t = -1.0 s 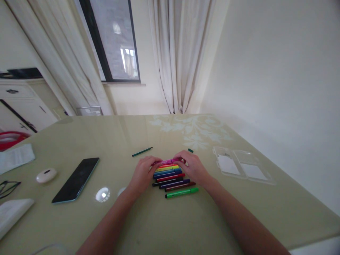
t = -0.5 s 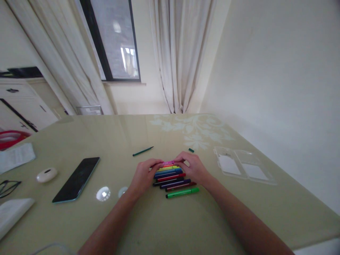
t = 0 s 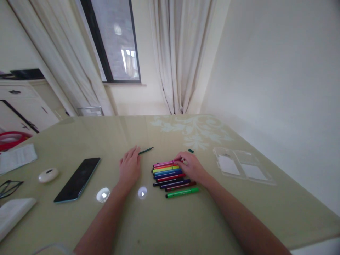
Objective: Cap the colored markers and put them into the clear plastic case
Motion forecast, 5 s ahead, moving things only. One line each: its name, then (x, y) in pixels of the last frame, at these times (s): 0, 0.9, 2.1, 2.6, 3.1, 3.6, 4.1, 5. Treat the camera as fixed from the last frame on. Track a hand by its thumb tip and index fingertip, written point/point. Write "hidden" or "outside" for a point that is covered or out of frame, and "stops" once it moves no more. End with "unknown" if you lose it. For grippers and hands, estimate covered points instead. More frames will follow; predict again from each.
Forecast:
bright green marker: (183, 193) (183, 193) (183, 193) (183, 193) (183, 193) (184, 191) (183, 188) (162, 176)
brown marker: (181, 186) (181, 186) (181, 186) (181, 186) (181, 186) (186, 185) (177, 180) (164, 172)
purple marker: (175, 184) (175, 184) (175, 184) (175, 184) (175, 184) (185, 181) (184, 180) hidden
dark green marker: (144, 151) (160, 154) (167, 158) (167, 162) (170, 162) (166, 161) (165, 161) (153, 153)
magenta marker: hidden (169, 161) (169, 161) (170, 159) (170, 159) (169, 159) (169, 158) (160, 151)
dark green marker cap: (191, 150) (181, 152) (176, 157) hidden hidden hidden hidden hidden
clear plastic case: (242, 165) (242, 165) (242, 165) (242, 165) (242, 165) (243, 166) (232, 161) (198, 162)
left hand: (139, 155)/(141, 148) (153, 157)/(154, 155) (158, 159)/(159, 159) (155, 155)/(158, 151) (161, 159)/(164, 153) (193, 203)/(185, 169) (194, 190)/(182, 163) (169, 177)/(166, 157)
right hand: (175, 161)/(175, 163) (182, 153)/(181, 152) (178, 157)/(175, 157) (180, 159)/(177, 159) (180, 160)/(176, 159) (206, 146)/(208, 146) (205, 151)/(205, 152) (175, 162)/(171, 155)

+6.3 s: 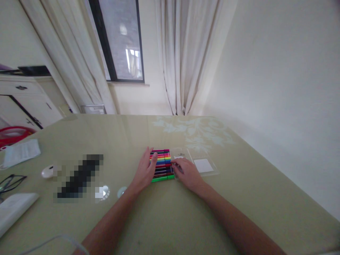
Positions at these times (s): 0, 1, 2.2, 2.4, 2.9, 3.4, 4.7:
bright green marker: (162, 178) (167, 176) (187, 170) (186, 172) stops
clear plastic case: (193, 164) (198, 165) (201, 176) stops
left hand: (155, 154)/(153, 148) (172, 165)/(171, 169) (184, 194)/(184, 196) (183, 195)/(181, 189) (182, 196)/(184, 182) (184, 196)/(186, 184) (167, 172)/(165, 172)
right hand: (173, 165)/(170, 164) (177, 158)/(175, 158) (180, 156)/(183, 158) (179, 158)/(181, 158) (176, 160)/(180, 157) (180, 160)/(180, 158) (180, 161)/(179, 161)

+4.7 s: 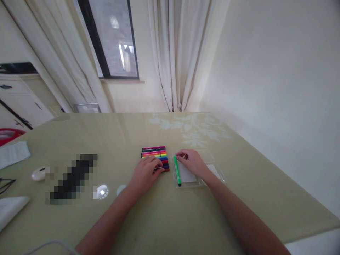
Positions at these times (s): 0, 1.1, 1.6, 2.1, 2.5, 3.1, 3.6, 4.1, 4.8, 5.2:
brown marker: (162, 171) (186, 161) (182, 171) (181, 169) stops
purple marker: (151, 170) (151, 170) (151, 170) (151, 170) (163, 167) (168, 163) (187, 166) (183, 170) stops
black marker: (154, 166) (154, 166) (154, 166) (154, 166) (154, 166) (154, 166) (154, 166) (154, 166) (162, 164) (166, 161)
left hand: (163, 168)/(162, 169) (177, 178)/(177, 168) (179, 189)/(185, 178) (181, 190)/(187, 182) (162, 166)/(162, 167) (169, 164)/(167, 164) (182, 191)/(187, 179) (179, 188)/(186, 177) (158, 165)/(159, 164) (164, 162)/(164, 163)
right hand: (177, 157)/(175, 157) (184, 144)/(181, 146) (178, 157)/(176, 157) (179, 160)/(178, 160) (180, 156)/(179, 158) (172, 161)/(172, 158) (183, 150)/(182, 149) (181, 158)/(180, 156) (181, 155)/(180, 156) (174, 156)/(173, 155)

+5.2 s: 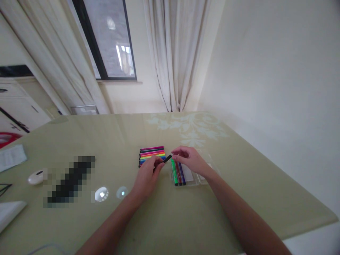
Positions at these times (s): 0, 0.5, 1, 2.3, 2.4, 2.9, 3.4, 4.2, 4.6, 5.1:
black marker: (163, 161) (190, 165) (182, 169) stops
red marker: (152, 164) (152, 164) (152, 164) (168, 160) (169, 159) (172, 162) (186, 161) (184, 169) stops
left hand: (163, 163)/(163, 163) (182, 190)/(186, 176) (178, 186)/(186, 176) (168, 162)/(169, 164) (168, 163)/(168, 164) (175, 170)/(174, 161) (179, 180)/(180, 165) (177, 186)/(188, 175) (180, 184)/(185, 172) (150, 164)/(149, 163)
right hand: (172, 156)/(172, 155) (184, 148)/(182, 148) (180, 158)/(178, 156) (170, 158)/(169, 157) (170, 158)/(170, 156) (174, 153)/(175, 151) (182, 145)/(182, 146) (180, 158)/(180, 156) (182, 155)/(181, 157) (182, 150)/(181, 152)

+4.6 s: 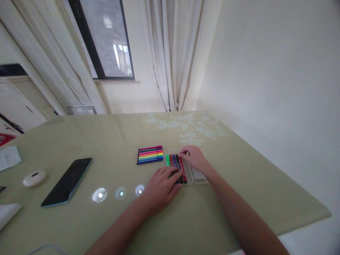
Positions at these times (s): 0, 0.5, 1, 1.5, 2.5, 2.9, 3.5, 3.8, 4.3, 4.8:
dark blue marker: (150, 161) (154, 161) (167, 161) (170, 163) (183, 168) stops
light blue marker: (150, 159) (150, 159) (150, 159) (150, 159) (150, 159) (150, 159) (156, 154) (167, 156) (167, 160) (189, 159)
left hand: (179, 183)/(184, 172) (149, 163)/(148, 163) (165, 161)/(166, 167) (170, 165)/(173, 163) (178, 186)/(187, 173) (165, 166)/(168, 162) (153, 155)/(154, 158) (163, 160)/(166, 158) (169, 164)/(167, 159) (182, 188)/(184, 170)
right hand: (180, 154)/(180, 156) (181, 149)/(180, 152) (171, 152)/(170, 153) (173, 150)/(174, 149) (180, 157)/(180, 155) (181, 155)/(180, 154) (181, 155)/(180, 154) (173, 151)/(172, 152) (174, 151)/(170, 150) (187, 145)/(185, 144)

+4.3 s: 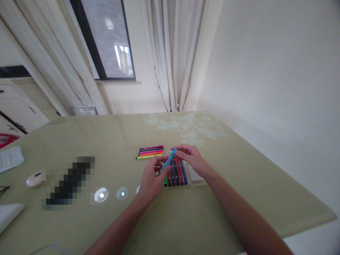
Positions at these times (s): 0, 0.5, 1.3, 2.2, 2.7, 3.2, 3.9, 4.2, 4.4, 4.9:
light blue marker: (168, 161) (191, 159) (184, 170) (181, 166) stops
yellow marker: (149, 157) (149, 157) (149, 157) (149, 158) (148, 150) (181, 161) (186, 169) stops
left hand: (170, 165)/(168, 160) (183, 189)/(185, 170) (176, 189)/(188, 175) (143, 159)/(142, 157) (140, 157)/(146, 151) (180, 180)/(182, 164) (178, 183)/(189, 175) (181, 185)/(189, 176) (163, 164)/(167, 157) (141, 157)/(141, 157)
right hand: (174, 152)/(171, 150) (188, 146)/(186, 144) (181, 156)/(180, 155) (183, 152)/(182, 152) (181, 146)/(180, 150) (183, 143)/(179, 143) (181, 157)/(182, 156) (182, 157)/(182, 155) (183, 153)/(182, 153) (183, 150)/(182, 151)

